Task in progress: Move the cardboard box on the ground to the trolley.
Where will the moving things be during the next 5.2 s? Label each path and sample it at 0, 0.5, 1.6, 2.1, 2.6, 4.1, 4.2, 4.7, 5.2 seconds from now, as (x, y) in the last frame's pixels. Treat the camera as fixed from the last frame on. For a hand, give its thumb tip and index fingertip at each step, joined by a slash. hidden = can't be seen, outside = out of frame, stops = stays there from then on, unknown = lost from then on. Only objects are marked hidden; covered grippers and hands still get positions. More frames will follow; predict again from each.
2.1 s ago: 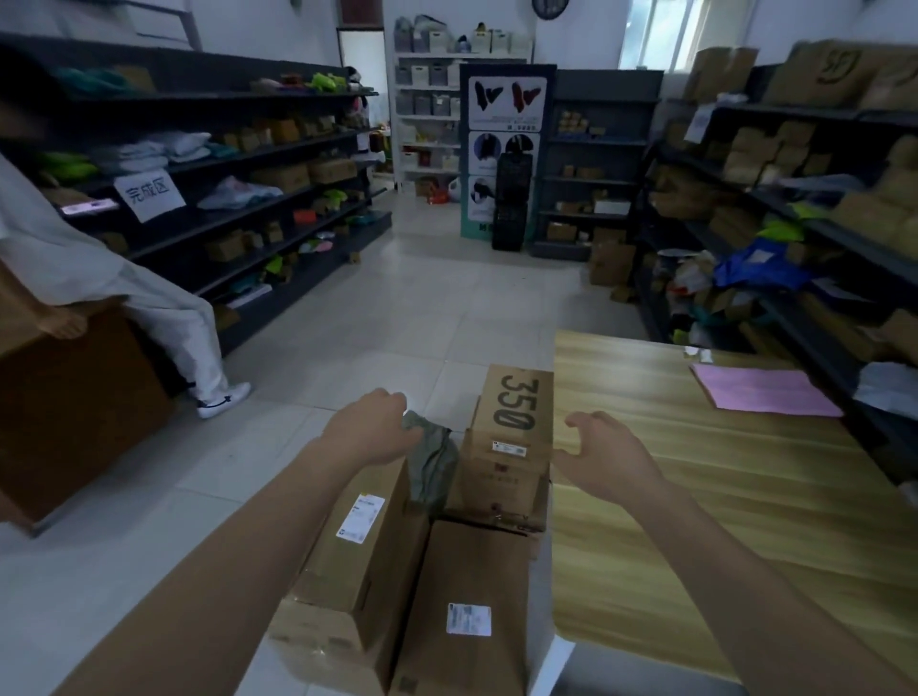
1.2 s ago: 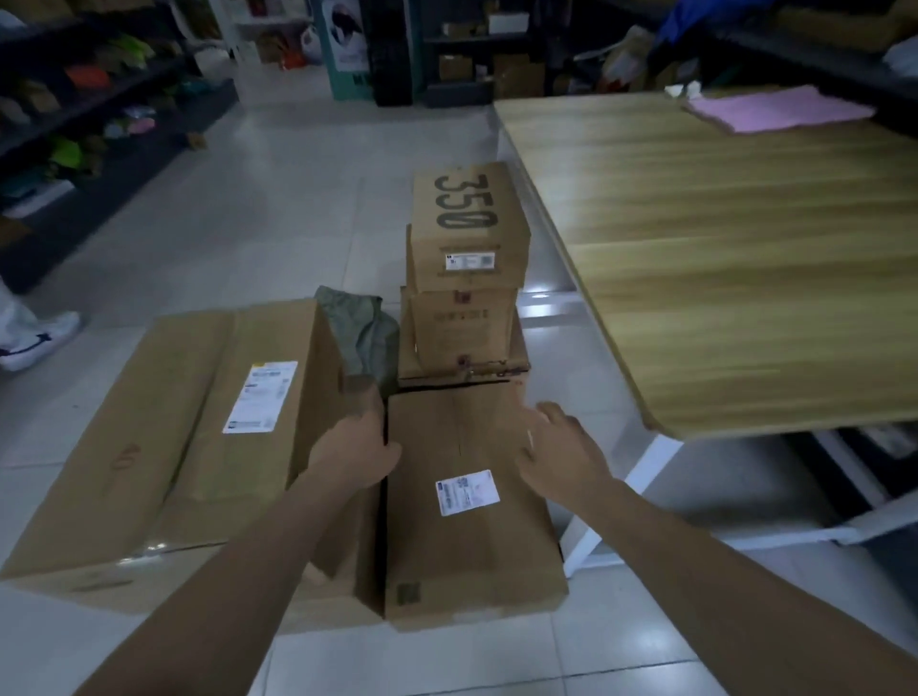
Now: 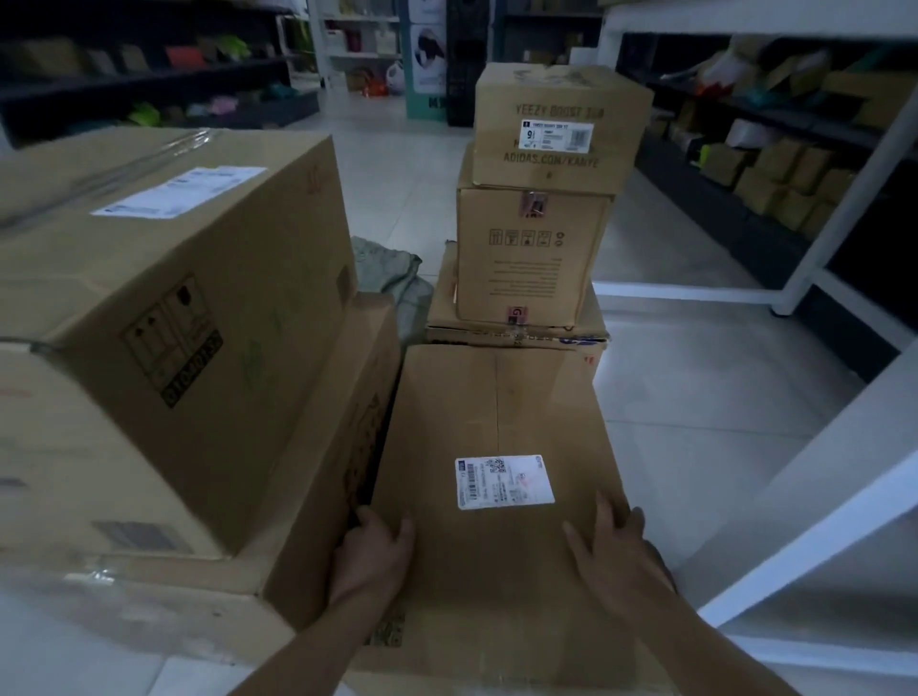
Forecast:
large cardboard box with white label and QR code: (499, 509) (500, 504) (522, 405) (545, 290) outside hidden hidden hidden hidden
left hand: (405, 511)/(373, 522) (460, 493)/(410, 452) (478, 381)/(401, 334) (482, 168)/(364, 158) unknown
right hand: (571, 521)/(608, 488) (560, 508)/(593, 480) (602, 382)/(666, 373) (701, 117)/(744, 183) unknown

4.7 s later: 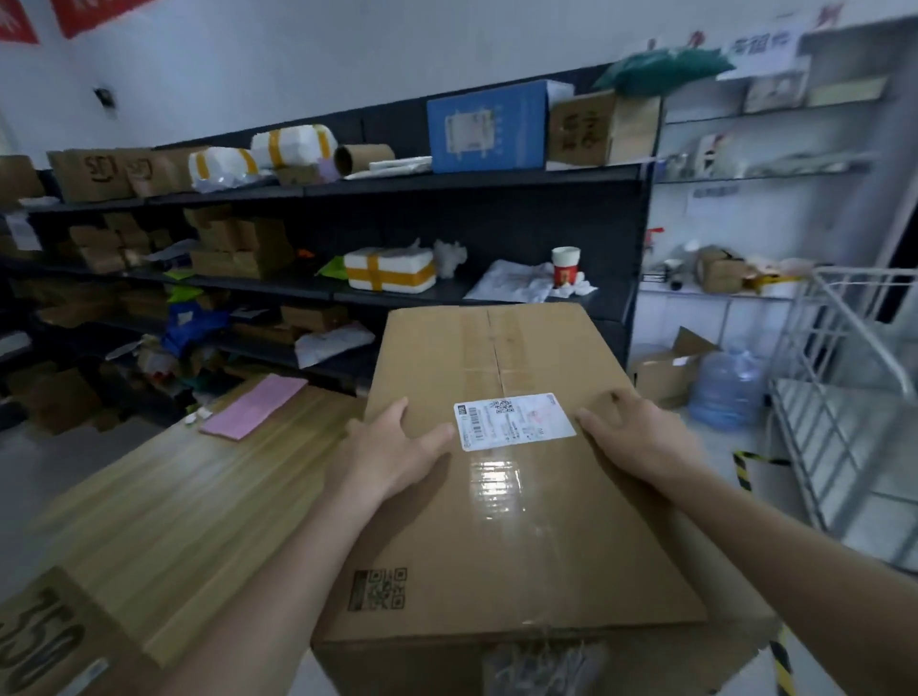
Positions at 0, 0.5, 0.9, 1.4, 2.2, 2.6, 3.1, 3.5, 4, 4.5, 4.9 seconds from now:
large cardboard box with white label and QR code: (514, 466) (751, 447) (862, 437) outside outside outside outside outside outside outside outside
left hand: (456, 422)/(406, 393) (717, 399)/(643, 359) (812, 372)/(746, 344) (896, 358)/(852, 337) outside outside outside outside outside outside outside
right hand: (578, 405)/(609, 394) (843, 411)/(880, 410) outside outside outside outside outside outside outside outside outside

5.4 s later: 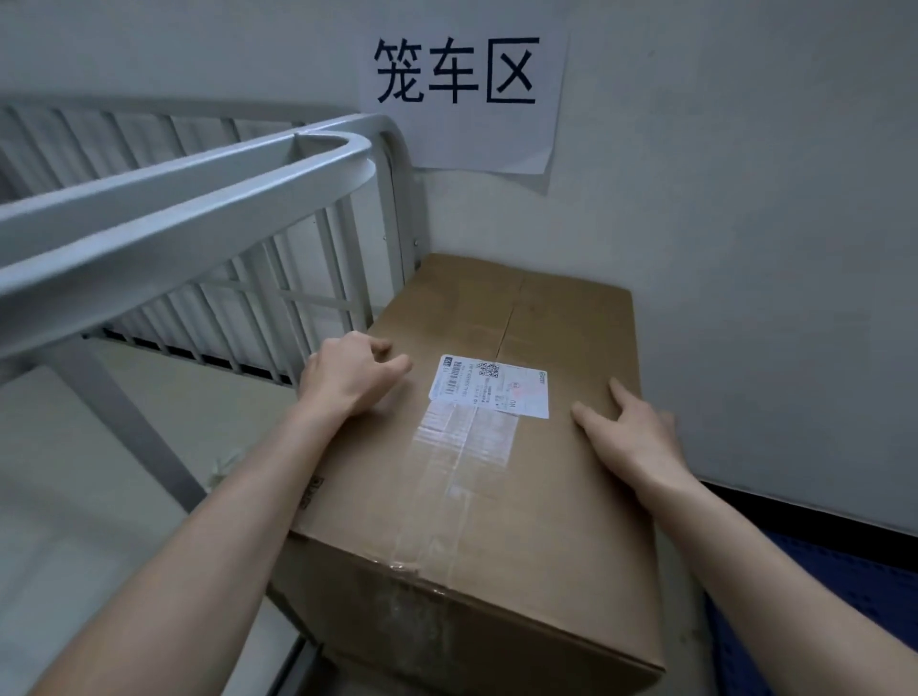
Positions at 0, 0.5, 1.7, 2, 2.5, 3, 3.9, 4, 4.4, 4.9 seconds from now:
large cardboard box with white label and QR code: (485, 438) (468, 445) (479, 256) (479, 256) (479, 256) (479, 256) hidden hidden hidden hidden
left hand: (401, 357)/(386, 337) (377, 363)/(377, 342) unknown

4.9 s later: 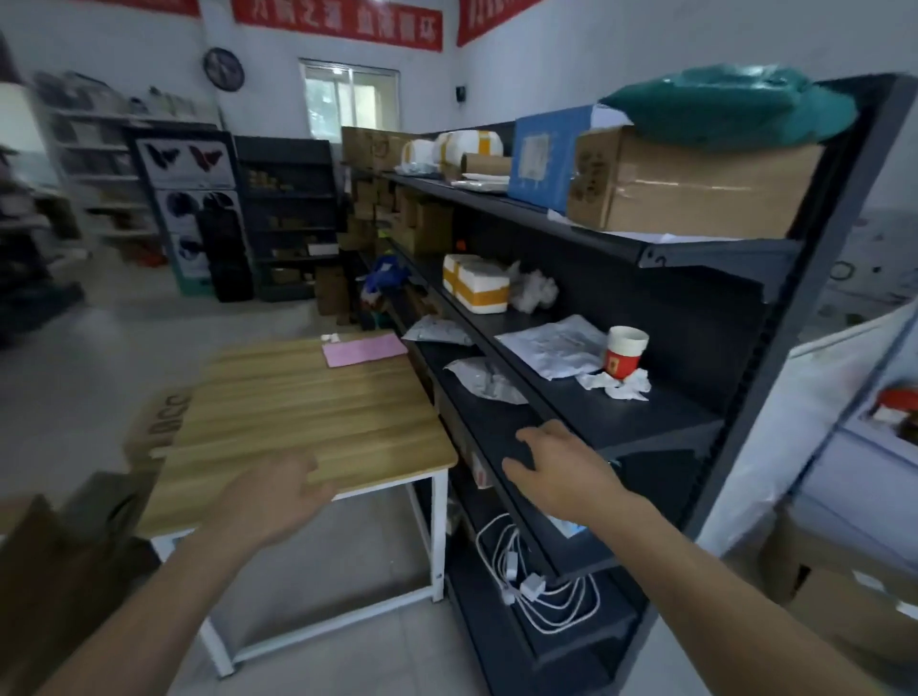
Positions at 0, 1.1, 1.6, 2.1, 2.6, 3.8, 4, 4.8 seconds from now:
left hand: (336, 483)/(317, 483) (116, 399)/(98, 403) outside outside outside outside outside outside
right hand: (505, 457)/(522, 434) (253, 380)/(270, 368) (159, 379)/(174, 362) outside outside outside outside outside

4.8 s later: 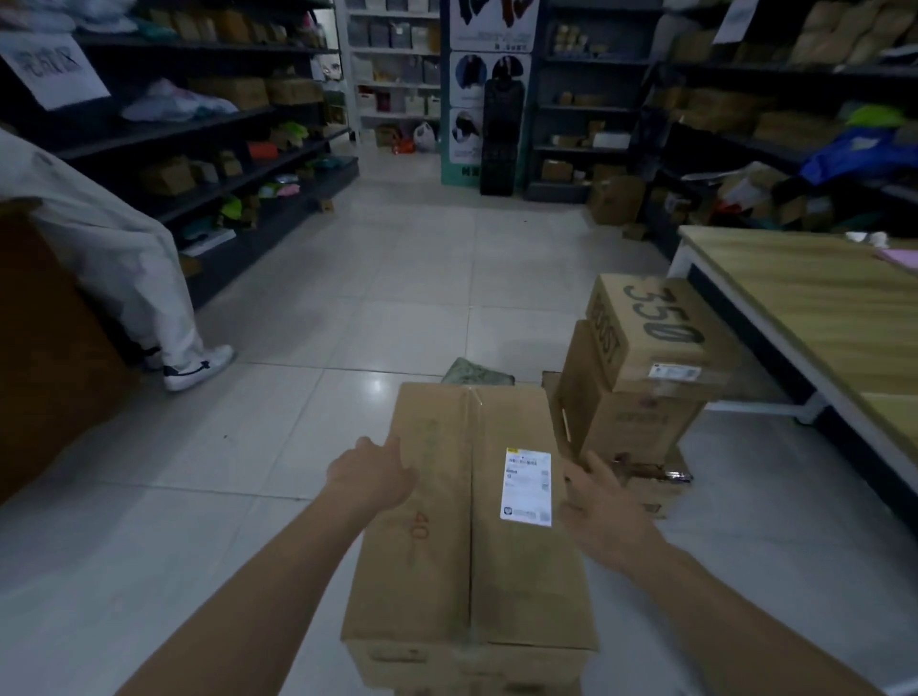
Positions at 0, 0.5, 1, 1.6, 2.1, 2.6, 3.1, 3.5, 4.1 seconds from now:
taped cardboard box with yellow-marked label: (470, 524) (474, 520) (470, 525) (472, 527) (497, 481) (615, 257) (761, 98) (755, 93) outside
left hand: (414, 464)/(389, 438) (423, 514)/(400, 483) (440, 529)/(406, 483) (455, 540)/(413, 491) (491, 480)/(439, 437) (632, 99)/(521, 93) outside outside outside
right hand: (557, 499)/(552, 457) (528, 537)/(537, 502) (524, 535)/(540, 503) (509, 548)/(548, 508) (556, 489)/(593, 459) (861, 63)/(874, 114) outside outside unknown

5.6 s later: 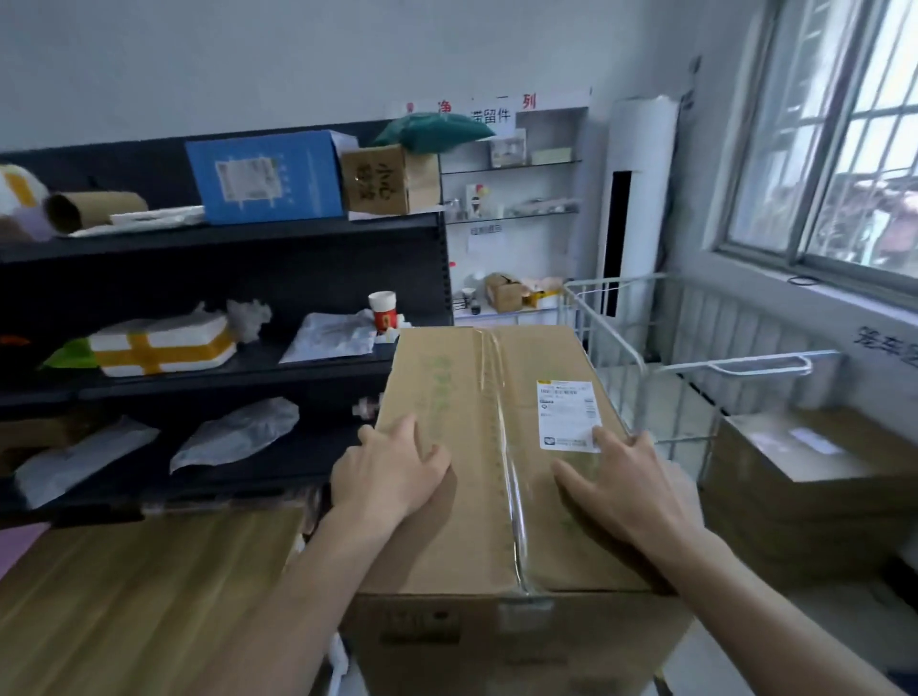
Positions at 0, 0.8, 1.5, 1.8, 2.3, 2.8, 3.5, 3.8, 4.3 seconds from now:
taped cardboard box with yellow-marked label: (502, 466) (589, 365) (747, 352) (829, 348) outside outside outside (915, 564) (894, 577)
left hand: (443, 439)/(412, 410) (553, 341)/(542, 329) (712, 326)/(703, 314) (793, 321)/(781, 313) (882, 322)/(872, 316) outside outside/(915, 497) (894, 537)/(892, 526) (879, 553)/(878, 536)
right hand: (554, 458)/(593, 442) (623, 359)/(660, 367) (788, 351)/(830, 361) (876, 352)/outside outside outside outside outside outside

